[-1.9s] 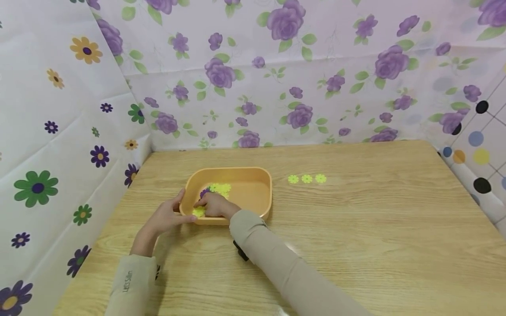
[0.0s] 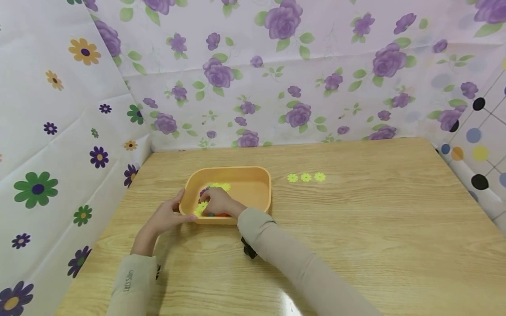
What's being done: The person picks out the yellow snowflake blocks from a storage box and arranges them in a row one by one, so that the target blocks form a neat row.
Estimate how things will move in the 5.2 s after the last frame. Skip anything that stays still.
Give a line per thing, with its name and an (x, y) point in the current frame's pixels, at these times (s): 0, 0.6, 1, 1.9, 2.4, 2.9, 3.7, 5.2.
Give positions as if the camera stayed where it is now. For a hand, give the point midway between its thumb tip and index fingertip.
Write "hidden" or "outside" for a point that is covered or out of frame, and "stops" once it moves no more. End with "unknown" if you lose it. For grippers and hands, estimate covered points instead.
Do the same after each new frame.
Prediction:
yellow snowflake block: (202, 206) (209, 199) (215, 196) (239, 189) (253, 184) (270, 180) (296, 173) (331, 172)
right hand: (200, 207) (204, 201) (211, 198) (233, 191) (247, 186) (263, 181) (290, 174) (325, 173)

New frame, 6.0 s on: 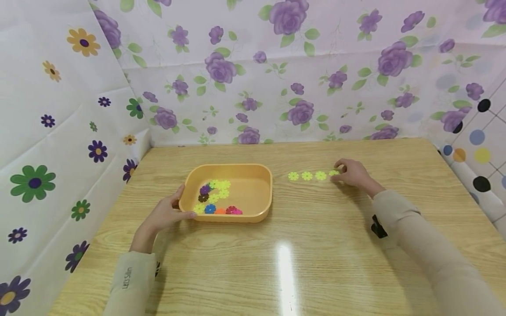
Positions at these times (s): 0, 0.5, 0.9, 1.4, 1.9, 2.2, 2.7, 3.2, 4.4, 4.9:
right hand: (327, 173) (312, 175) (297, 178) (279, 181) (260, 181) (244, 184) (227, 190) (222, 192) (222, 196) (224, 197)

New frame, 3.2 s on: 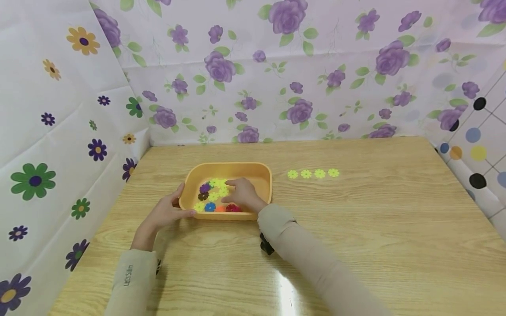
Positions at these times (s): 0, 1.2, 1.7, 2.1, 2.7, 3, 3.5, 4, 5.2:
yellow snowflake block: (224, 191) (223, 196) (223, 197) (222, 196) (224, 194) (226, 193) (232, 189) (245, 185) (298, 171)
right hand: (222, 190) (222, 194) (224, 195) (225, 193) (225, 191) (228, 189) (234, 185) (247, 181) (298, 167)

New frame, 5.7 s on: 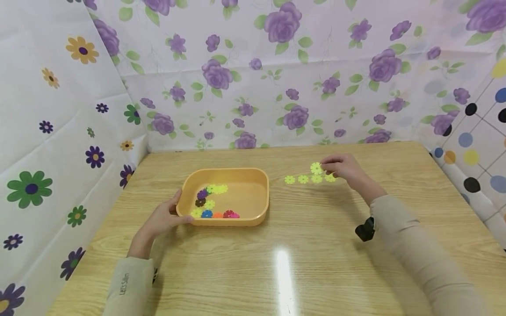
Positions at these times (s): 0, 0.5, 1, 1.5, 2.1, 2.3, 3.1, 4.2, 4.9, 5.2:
yellow snowflake block: (317, 169) (338, 168) (344, 175) stops
right hand: (316, 164) (336, 163) (342, 170) (342, 171) (307, 160) (289, 163) (234, 182) (209, 202) stops

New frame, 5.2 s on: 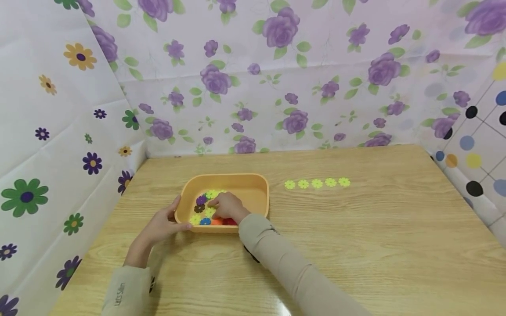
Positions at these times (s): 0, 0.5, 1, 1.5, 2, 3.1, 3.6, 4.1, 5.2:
yellow snowflake block: (210, 212) (212, 211) (211, 211) (210, 208) (222, 204) (263, 185) (296, 176) (323, 169) (357, 176)
right hand: (208, 210) (211, 209) (212, 207) (212, 205) (223, 200) (263, 181) (294, 171) (321, 165) (355, 173)

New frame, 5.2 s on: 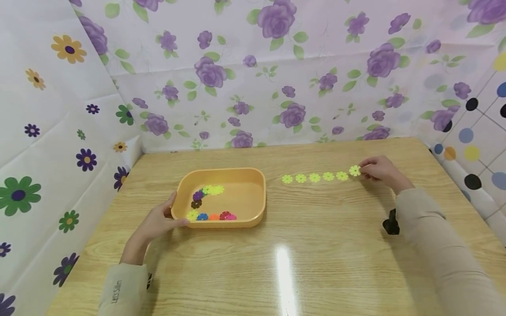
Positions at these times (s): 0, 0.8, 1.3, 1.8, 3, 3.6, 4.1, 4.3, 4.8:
right hand: (353, 167) (347, 163) (314, 160) (272, 167) (218, 184) (215, 192) (217, 197) stops

